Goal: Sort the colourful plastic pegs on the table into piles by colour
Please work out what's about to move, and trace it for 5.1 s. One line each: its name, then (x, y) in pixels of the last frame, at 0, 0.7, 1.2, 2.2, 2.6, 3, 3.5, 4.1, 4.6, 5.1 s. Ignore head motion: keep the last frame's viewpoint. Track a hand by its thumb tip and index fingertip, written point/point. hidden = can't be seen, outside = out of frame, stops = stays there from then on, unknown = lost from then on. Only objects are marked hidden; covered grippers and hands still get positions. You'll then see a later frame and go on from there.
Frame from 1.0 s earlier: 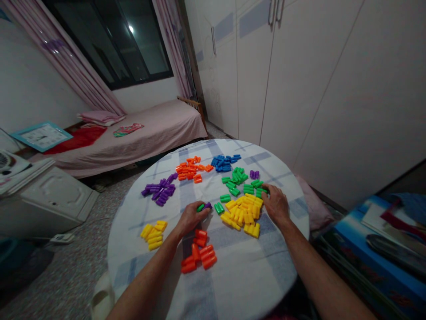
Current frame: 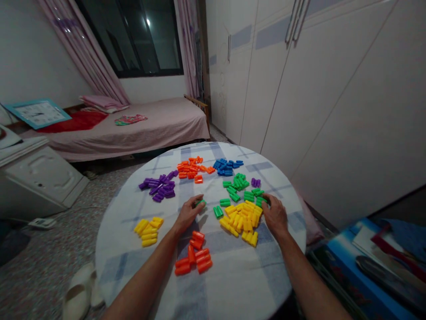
green peg block: (199, 203) (210, 205) (210, 205) (210, 205) (209, 204) (217, 201) hidden hidden hidden hidden
purple peg block: (256, 183) (256, 181) (257, 180) (169, 210) stops
green peg block: (218, 212) (218, 212) (218, 212) (218, 212) (216, 214) (220, 209) (223, 204) hidden hidden hidden
bunch of green pegs: (240, 188) (240, 188) (240, 188) (240, 188) (240, 188) (240, 188) (240, 188) (246, 183) (250, 184) (255, 189)
right hand: (264, 202)/(262, 196) (241, 191)/(239, 182) (258, 183)/(256, 178) (215, 197)/(212, 190) (212, 217)/(203, 208) (216, 203)/(212, 202) (219, 210)/(217, 205) (226, 193)/(224, 189) (245, 183)/(242, 177) (252, 214)/(247, 211)

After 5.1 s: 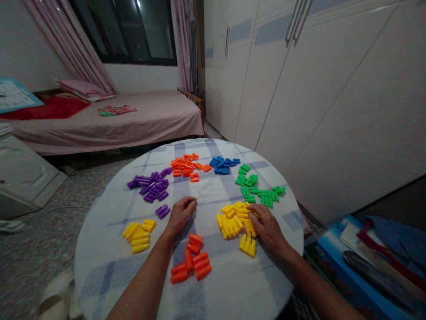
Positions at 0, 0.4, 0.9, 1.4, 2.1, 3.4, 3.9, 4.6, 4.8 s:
bunch of orange pegs: (182, 269) (182, 269) (182, 269) (182, 269) (182, 269) (182, 269) (182, 269) (184, 267) (187, 261)
left hand: (196, 202)/(197, 201) (196, 202)/(197, 201) (196, 202)/(197, 201) (196, 203)/(197, 202) (195, 203)/(197, 203) (195, 203)/(198, 201) (174, 206)/(178, 200) (195, 277)/(188, 237) (191, 266)/(195, 239)
right hand: (253, 214)/(247, 211) (250, 201)/(246, 195) (237, 190)/(232, 184) (271, 175)/(272, 171) (238, 172)/(236, 166) (226, 232)/(224, 206) (233, 202)/(228, 194) stops

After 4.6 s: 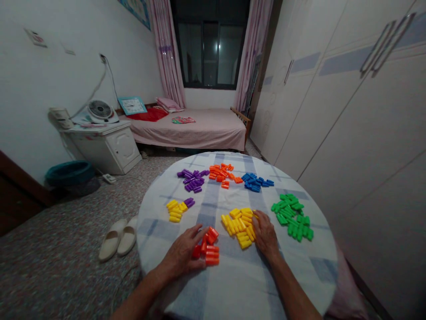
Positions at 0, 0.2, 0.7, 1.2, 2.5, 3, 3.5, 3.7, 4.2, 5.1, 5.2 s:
bunch of orange pegs: (199, 250) (202, 246) (207, 234) (219, 193) (225, 188) (225, 188) (225, 188) (225, 188) hidden hidden hidden
bunch of orange pegs: (212, 254) (212, 254) (212, 254) (212, 254) hidden hidden (217, 222) (216, 220) (219, 205) (222, 187) (222, 187)
bunch of yellow pegs: (230, 225) (230, 225) (230, 225) (230, 225) (230, 225) (230, 225) (230, 225) (230, 225) (230, 225) (229, 216) (229, 214)
left hand: (204, 263)/(208, 229) (204, 252)/(213, 233) (214, 238)/(213, 232) (226, 185)/(224, 188) unknown

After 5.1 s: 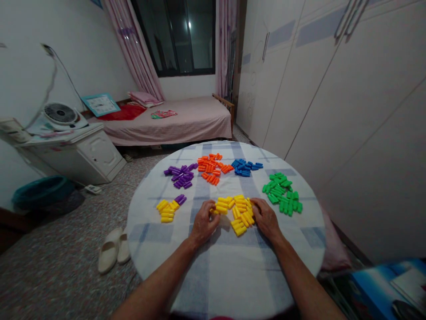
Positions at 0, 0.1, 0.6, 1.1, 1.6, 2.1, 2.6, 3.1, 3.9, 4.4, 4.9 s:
purple peg block: (180, 199) (180, 199) (180, 199) (180, 199) (180, 199) (185, 197) (190, 175) hidden hidden hidden hidden
bunch of yellow pegs: (222, 206) (221, 204) (215, 204) (169, 191) (168, 200) (162, 199) stops
yellow peg block: hidden hidden (228, 203) (228, 203) (228, 203) (228, 203) (228, 203) (232, 201) (207, 207) (187, 212) hidden
left hand: (216, 216)/(217, 211) (217, 215)/(218, 211) (211, 209)/(214, 201) (169, 197)/(170, 191) (173, 198)/(172, 192) (184, 200)/(187, 197) (192, 180)/(195, 172) (232, 210)/(238, 194) (223, 209)/(224, 205) (192, 222)/(194, 219) (197, 215)/(201, 210)

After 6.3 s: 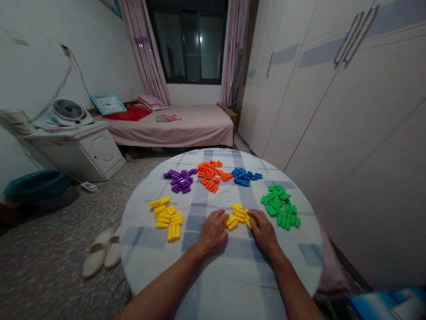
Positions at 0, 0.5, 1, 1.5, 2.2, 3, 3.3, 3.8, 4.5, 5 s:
yellow peg block: (223, 226) (210, 222) (197, 218) (184, 214) stops
bunch of yellow pegs: (232, 222) (232, 222) (232, 222) (234, 219) (216, 220) (194, 217) stops
yellow peg block: (238, 209) (238, 209) (238, 209) (238, 209) (238, 209) (241, 209) hidden hidden hidden (208, 214)
bunch of yellow pegs: (248, 220) (248, 220) (248, 220) (248, 220) (248, 220) (248, 220) (248, 218) (250, 220) (235, 215) (215, 205)
left hand: (224, 229)/(230, 217) (204, 218)/(207, 219) (201, 222)/(204, 214) (240, 231)/(241, 209) (217, 224)/(216, 217) (243, 223)/(250, 209) (240, 218)/(242, 216) (232, 218)/(236, 210) (232, 221)/(232, 214) (226, 216)/(234, 213)
right hand: (252, 218)/(247, 214) (252, 219)/(246, 214) (252, 219)/(246, 214) (252, 219)/(247, 214) (252, 219)/(247, 214) (256, 217)/(252, 211) (257, 217)/(253, 211) (263, 216)/(259, 209) (258, 217)/(253, 213) (258, 217)/(253, 213)

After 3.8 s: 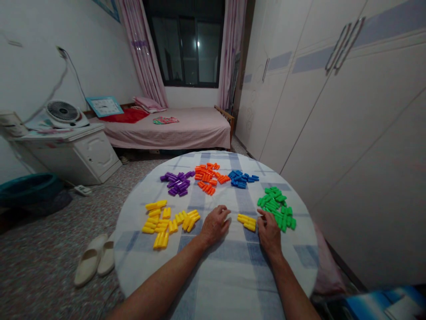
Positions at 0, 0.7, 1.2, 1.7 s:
bunch of yellow pegs: (247, 222) (231, 218) (212, 207) (213, 207)
left hand: (229, 220)/(233, 213) (229, 224)/(229, 216) (223, 219)/(231, 215) (228, 223)/(232, 222)

